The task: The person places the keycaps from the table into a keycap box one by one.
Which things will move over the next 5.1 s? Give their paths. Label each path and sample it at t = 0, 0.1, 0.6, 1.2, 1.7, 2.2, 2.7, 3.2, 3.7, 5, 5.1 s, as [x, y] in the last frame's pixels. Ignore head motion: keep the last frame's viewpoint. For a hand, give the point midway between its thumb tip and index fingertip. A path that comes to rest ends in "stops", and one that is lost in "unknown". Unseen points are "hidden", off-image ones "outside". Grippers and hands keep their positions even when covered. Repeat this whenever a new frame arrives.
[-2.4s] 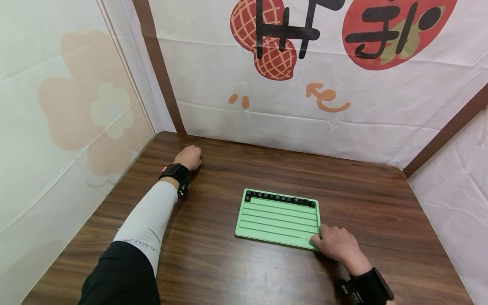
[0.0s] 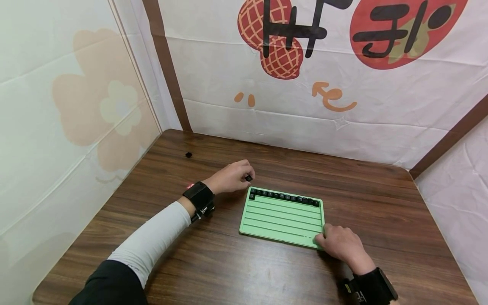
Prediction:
small black keycap: [249, 178] [250, 180] [257, 190] [257, 191] [258, 193] [258, 196] stops
left hand: [241, 181] [243, 184] [249, 193] [250, 195] [251, 197] [250, 200] [251, 200] [251, 201] [243, 184] [196, 153] [195, 154]

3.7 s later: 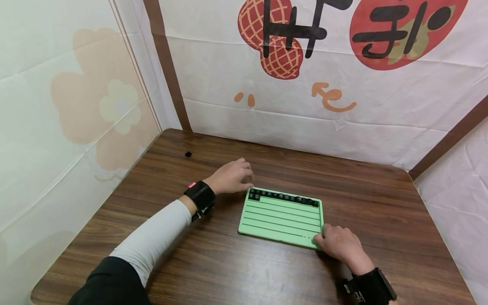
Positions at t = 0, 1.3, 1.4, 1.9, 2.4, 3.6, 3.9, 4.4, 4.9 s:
small black keycap: [188, 154] hidden hidden hidden [189, 154] [238, 168] [249, 176] [258, 179] [266, 189]
left hand: [242, 184] [196, 153] [194, 154] [186, 154] [181, 155] [231, 170] [241, 177] [251, 182] [258, 193]

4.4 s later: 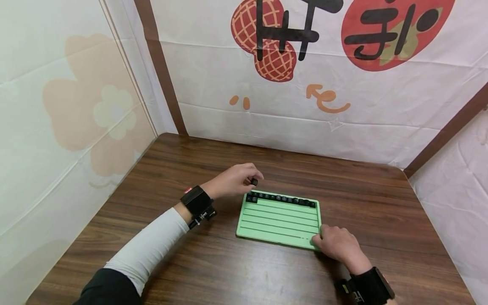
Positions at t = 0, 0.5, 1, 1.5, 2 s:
small black keycap: [254, 181] [262, 191] [263, 194] [262, 199] [261, 200]
left hand: [248, 184] [255, 195] [257, 199] [254, 203] [254, 204]

